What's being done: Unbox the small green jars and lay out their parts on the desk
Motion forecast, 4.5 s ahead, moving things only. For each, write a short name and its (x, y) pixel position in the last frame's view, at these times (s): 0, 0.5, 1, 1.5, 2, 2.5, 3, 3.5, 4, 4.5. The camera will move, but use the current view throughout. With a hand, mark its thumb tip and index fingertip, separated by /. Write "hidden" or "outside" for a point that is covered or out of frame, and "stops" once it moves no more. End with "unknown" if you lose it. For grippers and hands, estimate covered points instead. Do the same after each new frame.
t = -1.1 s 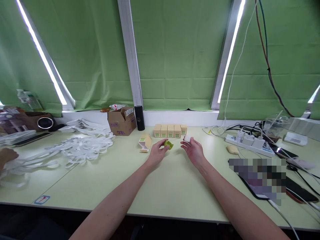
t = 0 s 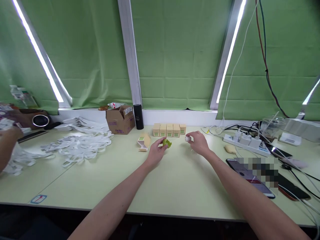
green jar lid: (167, 143) (167, 143) (166, 141) (169, 142) (172, 143) (172, 144) (173, 144) (174, 145) stops
left hand: (169, 144)/(167, 138) (169, 145)/(167, 138) (169, 145)/(165, 138) (170, 148)/(165, 140) (171, 145)/(167, 147) (168, 143)/(169, 147) (169, 144)/(169, 140) (171, 148)/(171, 144) (170, 147)/(169, 147) (170, 148)/(169, 149)
right hand: (189, 141)/(186, 137) (188, 146)/(184, 141) (177, 145)/(178, 142) (171, 153)/(172, 141) (170, 152)/(173, 141) (171, 150)/(174, 142) (173, 149)/(176, 140) (172, 149)/(175, 141) (171, 150)/(173, 142) (171, 151)/(172, 143)

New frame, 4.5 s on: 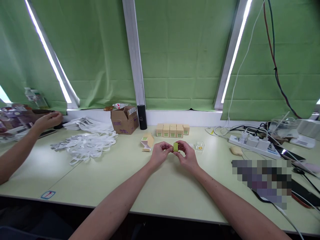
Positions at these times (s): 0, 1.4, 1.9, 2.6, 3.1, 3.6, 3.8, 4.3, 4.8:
green jar lid: (175, 147) (174, 147) (176, 149) (176, 148) (175, 147) (175, 146) (175, 146) (167, 140) (163, 139)
left hand: (174, 148)/(172, 149) (174, 152)/(174, 142) (175, 150)/(176, 145) (174, 150)/(175, 144) (174, 150)/(175, 144) (174, 149)/(175, 144) (173, 149)/(174, 143) (166, 145)/(165, 138) (163, 143)/(161, 136)
right hand: (175, 152)/(176, 143) (177, 150)/(174, 146) (180, 148)/(175, 148) (180, 147)/(177, 151) (180, 148)/(178, 152) (179, 148)/(177, 152) (179, 148)/(177, 152) (184, 143)/(181, 145) (179, 145)/(176, 147)

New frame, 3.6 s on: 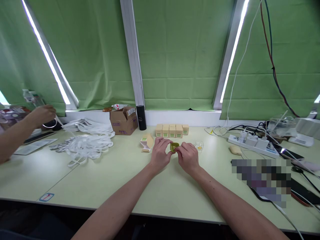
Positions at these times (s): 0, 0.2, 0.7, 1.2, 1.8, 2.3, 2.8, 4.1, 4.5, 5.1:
green jar lid: (174, 147) (174, 147) (166, 141) (162, 139) (161, 136) (159, 136) (161, 139) hidden (165, 145) (164, 145)
left hand: (173, 149)/(174, 144) (172, 149)/(173, 144) (165, 145)/(164, 138) (163, 143)/(160, 137) (162, 138)/(159, 137) (157, 135)/(158, 140) (157, 143)/(160, 146) unknown
right hand: (178, 148)/(176, 152) (178, 148)/(176, 152) (183, 143)/(180, 146) (178, 145)/(176, 147) (173, 161)/(172, 162) (173, 162)/(170, 163) (173, 162)/(170, 163) (173, 162)/(170, 163) (173, 162)/(169, 163) (188, 133)/(185, 131)

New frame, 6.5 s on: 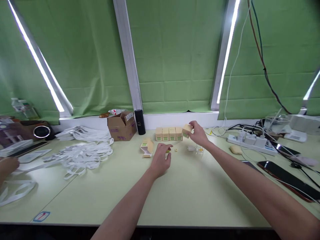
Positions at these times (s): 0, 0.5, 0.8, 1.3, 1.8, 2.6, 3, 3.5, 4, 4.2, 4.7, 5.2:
small tan carton with green label: (187, 131) (180, 159) (180, 159) (180, 160) (181, 160) (182, 159) (181, 152) (185, 154) (182, 153) (183, 152) (185, 153) (182, 148)
left hand: (169, 154)/(174, 147) (174, 163)/(177, 148) (170, 163)/(176, 148) (170, 160)/(176, 150) (175, 160)/(174, 151) (184, 166)/(177, 158) (178, 156)/(177, 149) (181, 159)/(182, 155) (179, 159)/(179, 149) (181, 159)/(180, 151) (182, 160)/(183, 146) (179, 156)/(178, 141)
right hand: (188, 132)/(189, 125) (184, 164)/(183, 149) (186, 165)/(184, 152) (189, 159)/(186, 155) (190, 161)/(185, 151) (193, 162)/(187, 148) (187, 158)/(189, 145) (186, 160)/(187, 145) (194, 151)/(193, 142) (198, 146)/(198, 139) (200, 151)/(191, 145) (194, 153)/(190, 150)

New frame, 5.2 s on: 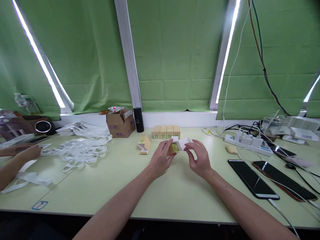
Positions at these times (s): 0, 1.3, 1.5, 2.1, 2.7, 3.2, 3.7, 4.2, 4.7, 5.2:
small tan carton with green label: (176, 146) (179, 152) (176, 150) (173, 147) (162, 139) (162, 138) (162, 140) (167, 142) (176, 135) (178, 136)
clear jar with green lid: (174, 147) (181, 150) (182, 150) (185, 147) (183, 155) (179, 160) stops
left hand: (174, 153)/(173, 139) (177, 157)/(183, 146) (176, 155)/(181, 145) (173, 153)/(176, 142) (162, 140)/(157, 134) (156, 137)/(159, 138) (159, 140)/(162, 138) (161, 139)/(165, 138) (169, 143)/(169, 134) (177, 144)/(174, 136)
right hand: (188, 151)/(184, 148) (182, 150)/(182, 154) (183, 148)/(184, 151) (190, 143)/(191, 147) (184, 147)/(186, 151) (182, 154)/(181, 156) (180, 154)/(180, 153) (175, 147)/(175, 144) (179, 136)/(176, 141) (181, 137)/(180, 140)

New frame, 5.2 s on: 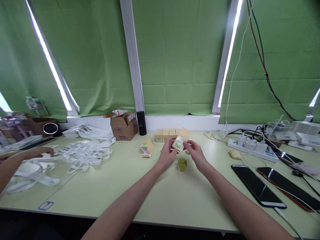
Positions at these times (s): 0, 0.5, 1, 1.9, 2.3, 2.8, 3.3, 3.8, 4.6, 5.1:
small tan carton with green label: (181, 140) (181, 142) (180, 141) (180, 144) (180, 145) (180, 146) (174, 144) (162, 133) (155, 147) (156, 146)
left hand: (180, 148)/(177, 140) (179, 153)/(176, 141) (178, 152)/(174, 144) (182, 156)/(174, 142) (171, 146)/(172, 142) (177, 149)/(175, 148) (168, 148)/(171, 149) (159, 139)/(157, 140) (152, 145)/(147, 145) (157, 150)/(154, 144)
right hand: (184, 141)/(183, 143) (185, 141)/(183, 146) (182, 144)/(179, 148) (183, 143)/(180, 147) (184, 145)/(180, 146) (183, 145)/(181, 147) (189, 145)/(189, 149) (189, 144)/(186, 148) (187, 145)/(184, 150) (187, 146)/(184, 150)

